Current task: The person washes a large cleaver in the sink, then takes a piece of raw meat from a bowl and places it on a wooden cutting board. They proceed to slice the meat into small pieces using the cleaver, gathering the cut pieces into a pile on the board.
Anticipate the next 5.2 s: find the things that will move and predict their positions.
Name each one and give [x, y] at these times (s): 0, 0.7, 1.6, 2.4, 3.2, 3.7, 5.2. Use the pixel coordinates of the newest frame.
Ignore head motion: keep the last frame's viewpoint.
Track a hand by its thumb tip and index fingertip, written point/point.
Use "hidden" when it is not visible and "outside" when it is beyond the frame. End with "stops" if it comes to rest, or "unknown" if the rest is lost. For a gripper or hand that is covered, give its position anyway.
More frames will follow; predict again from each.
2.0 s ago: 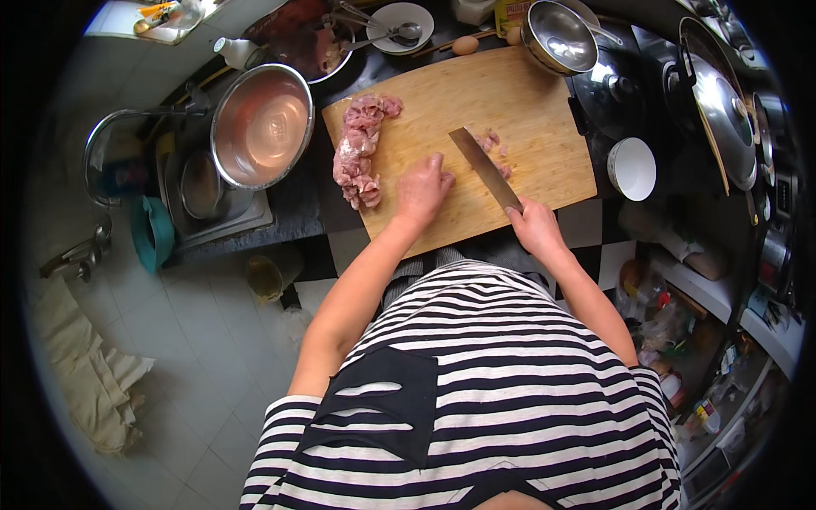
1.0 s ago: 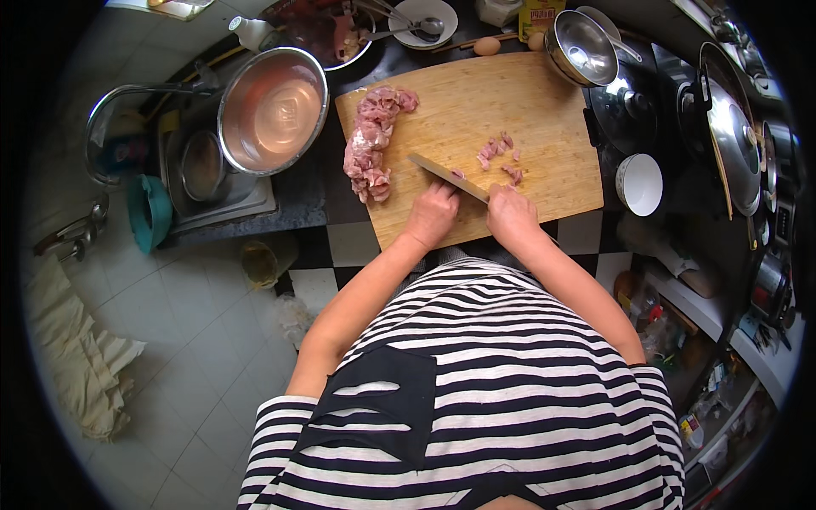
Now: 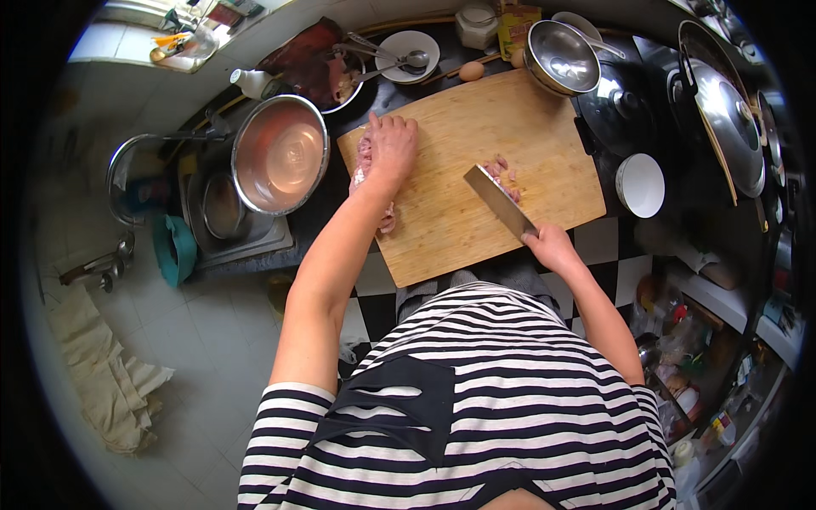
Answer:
steel cleaver: [500, 203] [523, 194] [482, 206] [458, 204] [522, 195] [476, 209] [473, 211]
small piece of raw meat: [424, 153] [473, 198] [452, 203] [452, 199] [451, 198] [449, 198] [446, 205]
left hand: [403, 137]/[405, 130] [475, 188]/[476, 179] [443, 197]/[440, 195] [448, 225]/[453, 216] [458, 196]/[449, 193] [445, 217]/[448, 208] [446, 223]/[453, 206]
right hand: [526, 235]/[530, 235] [540, 233]/[543, 230] [508, 242]/[514, 243] [496, 234]/[498, 233] [527, 239]/[530, 238] [502, 245]/[506, 244] [509, 231]/[512, 228]

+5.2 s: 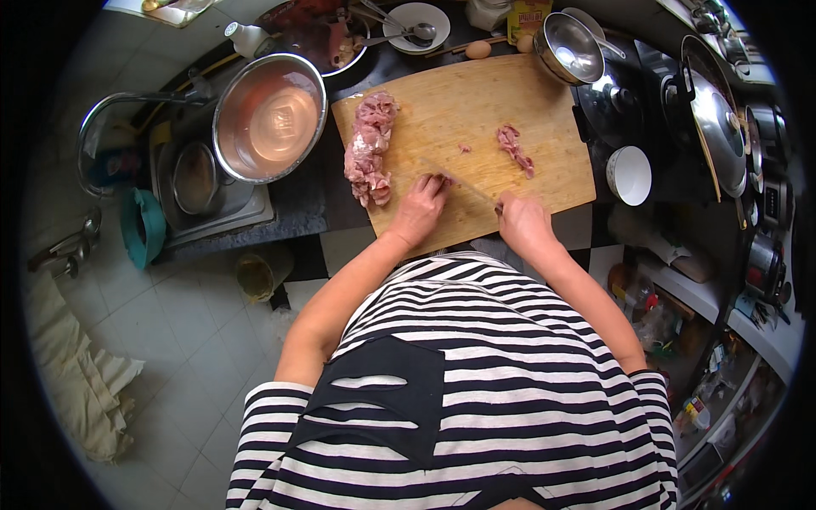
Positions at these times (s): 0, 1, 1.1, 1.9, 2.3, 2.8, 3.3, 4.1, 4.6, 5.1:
steel cleaver: [469, 187] [459, 190] [459, 190] [466, 188] [454, 186] [507, 142] [484, 165] [465, 181] [412, 183] [412, 183]
small piece of raw meat: hidden hidden hidden hidden hidden hidden [379, 193] [391, 206] [390, 216] [388, 209]
left hand: [439, 199]/[447, 182] [435, 202]/[443, 188] [435, 202]/[443, 189] [430, 207]/[438, 193] [438, 203]/[438, 197] [471, 183]/[473, 175] [362, 171]/[359, 173] [389, 192]/[388, 194] [395, 199]/[397, 208] [390, 199]/[398, 200]
right hand: [505, 209]/[507, 207] [504, 216]/[507, 215] [505, 217]/[508, 216] [500, 208]/[502, 208] [493, 216]/[496, 214] [517, 186]/[520, 182] [500, 204]/[504, 202] [491, 214]/[495, 213] [456, 197]/[463, 195] [457, 197]/[465, 195]

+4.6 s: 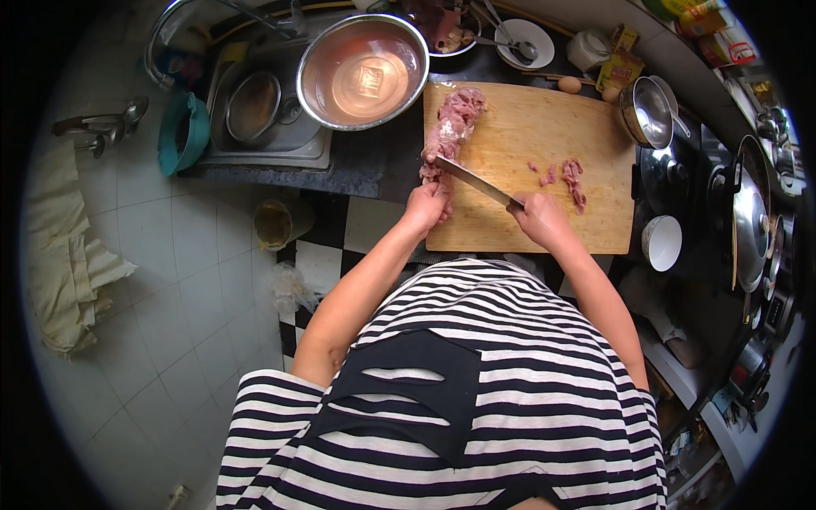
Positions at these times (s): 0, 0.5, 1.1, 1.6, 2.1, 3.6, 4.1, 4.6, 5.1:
steel cleaver: [474, 181] [475, 180] [479, 186] [529, 186] [542, 208] [520, 204] [507, 194] [516, 204] [534, 206]
small piece of raw meat: [442, 204] [444, 197] [443, 198] [495, 202] [509, 188] stops
left hand: [451, 191]/[450, 200] [447, 189]/[454, 192] [450, 179]/[450, 191] [499, 204]/[502, 198] [497, 208]/[499, 205] [496, 207]/[508, 197] [490, 210]/[499, 203] [491, 210]/[506, 198] [493, 207]/[509, 198]
right hand: [511, 208]/[517, 209] [512, 208]/[519, 209] [512, 213]/[520, 214] [544, 226]/[547, 230] [555, 251]/[557, 252] [552, 243]/[554, 247] [538, 235]/[539, 232] [551, 242]/[552, 245] [555, 238]/[556, 241]

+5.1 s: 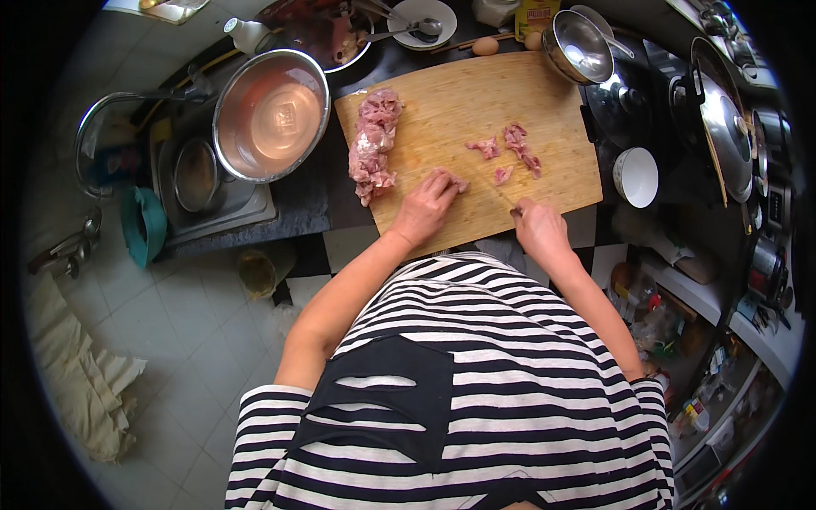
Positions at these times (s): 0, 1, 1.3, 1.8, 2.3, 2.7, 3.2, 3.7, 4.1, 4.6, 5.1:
steel cleaver: [487, 185] [448, 173] [470, 186] [461, 187] [487, 148] [473, 177] [469, 180] [450, 169] [472, 159] [502, 142] [485, 172]
large chunk of raw meat: [374, 145] [374, 145] [374, 145] [374, 145] [374, 145] [374, 145] [374, 145] [374, 145] [374, 145] [378, 138] [379, 127]
pile of sliced meat bits: [515, 148] [515, 148] [515, 148] [515, 148] [515, 148] [515, 148] [515, 148] [515, 148] [515, 148] [493, 159] [513, 153]
left hand: [446, 200]/[459, 185] [443, 205]/[455, 188] [443, 203]/[455, 185] [439, 205]/[449, 190] [449, 196]/[460, 176] [441, 202]/[449, 186] [444, 198]/[452, 182] [444, 200]/[449, 187] [421, 218]/[425, 208] [385, 183]/[358, 153] [403, 171]/[402, 166]
right hand: [519, 211]/[522, 212] [489, 200]/[490, 196] [512, 212]/[516, 214] [505, 217]/[506, 217] [509, 188]/[514, 185] [509, 210]/[515, 210] [509, 209]/[514, 209] [489, 194]/[491, 192] [499, 195]/[502, 194] [524, 186]/[524, 176] [509, 214]/[509, 204]

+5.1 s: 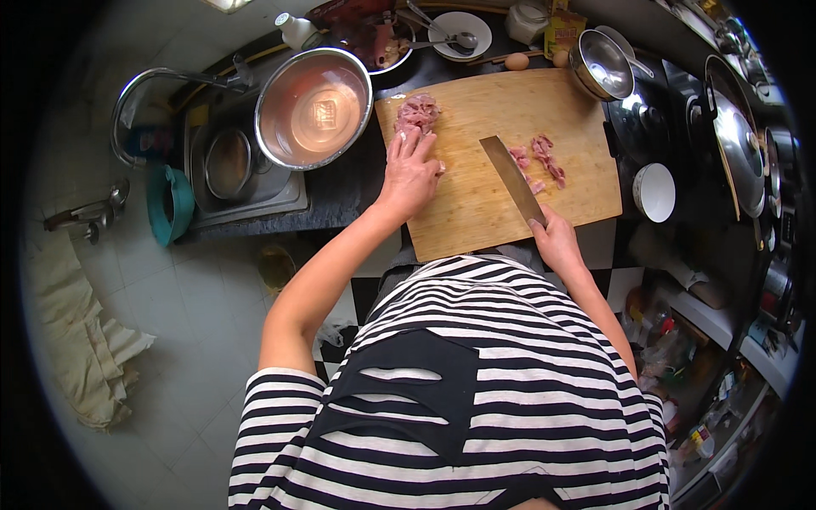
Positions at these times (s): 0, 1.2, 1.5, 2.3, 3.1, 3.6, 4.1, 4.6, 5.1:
steel cleaver: [513, 180] [532, 185] [526, 187] [497, 164] [556, 155] [520, 174] [556, 160] [548, 173] [533, 172]
large chunk of raw meat: [416, 130] [408, 147] [408, 147] [408, 147] [415, 145] [411, 152] [453, 170] stops
pile of sliced meat bits: [539, 161] [539, 161] [539, 161] [539, 161] [533, 156] [553, 150] stops
left hand: [435, 173]/[434, 168] [484, 199]/[491, 188] [494, 197]/[500, 188] [489, 203]/[494, 192] [413, 126]/[409, 108] [438, 123]/[424, 103] [461, 178]/[462, 153] [464, 167]/[457, 163] [462, 180]/[460, 153]
right hand: [533, 220]/[533, 211] [543, 228]/[546, 222] [540, 232]/[543, 228] [516, 206]/[519, 202] [559, 199]/[562, 194] [530, 215]/[532, 212] [559, 208]/[562, 209] [548, 219]/[550, 217] [539, 217]/[545, 220]

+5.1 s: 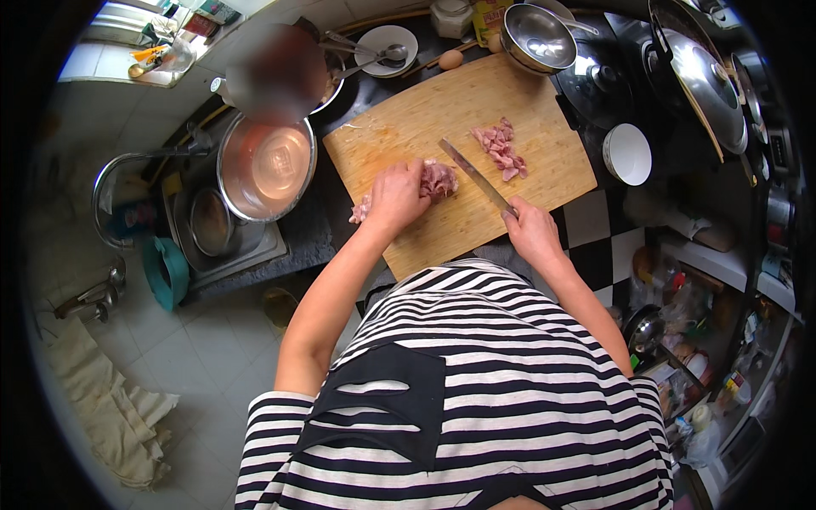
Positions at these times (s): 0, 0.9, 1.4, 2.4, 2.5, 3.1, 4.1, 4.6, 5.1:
steel cleaver: [477, 176] [472, 191] [464, 227] [464, 227] [464, 227] [464, 227] [472, 201] [472, 199] [478, 201]
large chunk of raw meat: [416, 186] [392, 167] [419, 179] [432, 196] [430, 194] [432, 200] [356, 154] stops
left hand: [423, 193]/[416, 168] [403, 184]/[383, 155] [417, 202]/[417, 177] [423, 225]/[421, 187] [421, 225]/[419, 187] [422, 231]/[427, 195] [399, 136]/[386, 112] [443, 159]/[438, 158] [450, 162]/[447, 151]
right hand: [507, 213]/[514, 214] [510, 228]/[512, 198] [438, 172]/[433, 142] [459, 166]/[436, 160] [453, 166]/[432, 159] [441, 191]/[427, 185] [526, 231]/[522, 211] [519, 231]/[509, 203] [520, 238]/[505, 209]

